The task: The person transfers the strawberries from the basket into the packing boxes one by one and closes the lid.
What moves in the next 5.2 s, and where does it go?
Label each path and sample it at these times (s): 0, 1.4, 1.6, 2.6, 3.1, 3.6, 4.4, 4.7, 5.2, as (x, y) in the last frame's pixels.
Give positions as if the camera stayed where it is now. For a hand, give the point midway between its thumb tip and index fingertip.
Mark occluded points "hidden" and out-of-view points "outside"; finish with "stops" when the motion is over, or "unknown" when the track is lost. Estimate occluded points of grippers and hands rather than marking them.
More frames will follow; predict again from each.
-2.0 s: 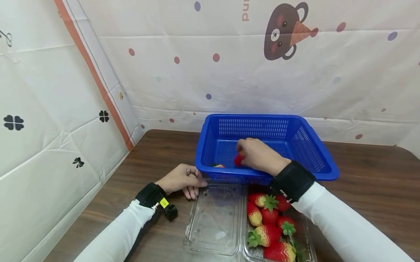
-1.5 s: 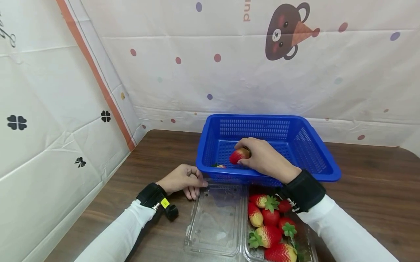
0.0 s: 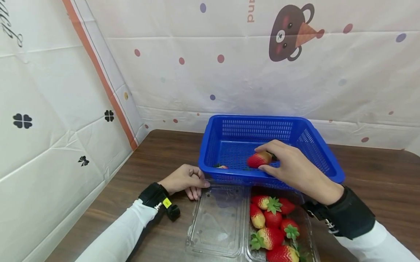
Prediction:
large red strawberry with yellowish top: (259, 159) (263, 168) (261, 174) (261, 201) (261, 209) (260, 215) (261, 219) stops
right hand: (261, 163) (264, 173) (262, 179) (260, 207) (257, 218) (257, 222) (259, 227) stops

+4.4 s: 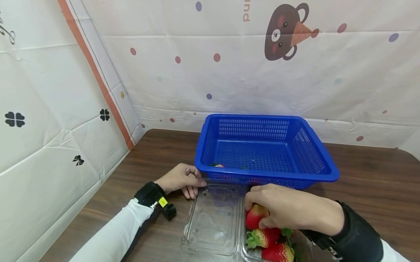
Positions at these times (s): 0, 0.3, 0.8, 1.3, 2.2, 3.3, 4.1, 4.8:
right hand: (255, 225) (255, 226) (254, 223) (250, 215) (242, 176) (240, 163) (243, 164) (248, 169)

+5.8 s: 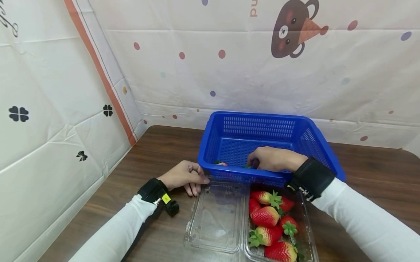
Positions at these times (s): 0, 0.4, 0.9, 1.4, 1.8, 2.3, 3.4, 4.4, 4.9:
red strawberry with dark green leaves: (253, 164) (253, 164) (253, 162) (253, 159) (254, 158) (254, 156) (260, 158) (269, 168) (272, 185)
right hand: (253, 172) (255, 172) (252, 170) (251, 165) (251, 163) (252, 163) (258, 163) (266, 174) (270, 191)

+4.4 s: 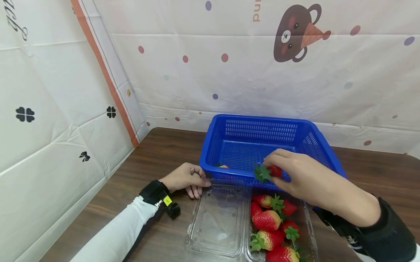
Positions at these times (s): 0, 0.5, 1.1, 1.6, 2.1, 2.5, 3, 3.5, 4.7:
red strawberry with dark green leaves: (271, 171) (274, 188) (271, 200) (266, 203) (263, 204) (262, 206) (263, 206) (264, 205) (265, 209)
right hand: (268, 177) (271, 194) (269, 207) (264, 210) (261, 211) (259, 215) (258, 214) (259, 211) (251, 174)

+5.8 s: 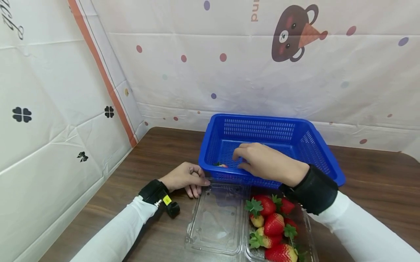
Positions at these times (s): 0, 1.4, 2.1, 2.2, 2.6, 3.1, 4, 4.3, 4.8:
right hand: (238, 168) (221, 164) stops

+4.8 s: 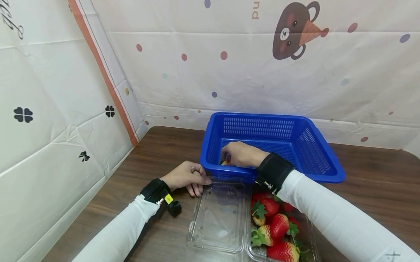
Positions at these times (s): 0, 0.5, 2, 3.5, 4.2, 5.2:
small red and yellow strawberry: (226, 162) (229, 160) (242, 158) (254, 155) (259, 156) (260, 155)
right hand: (225, 165) (229, 162) (243, 157) (256, 156) (261, 157) (262, 156)

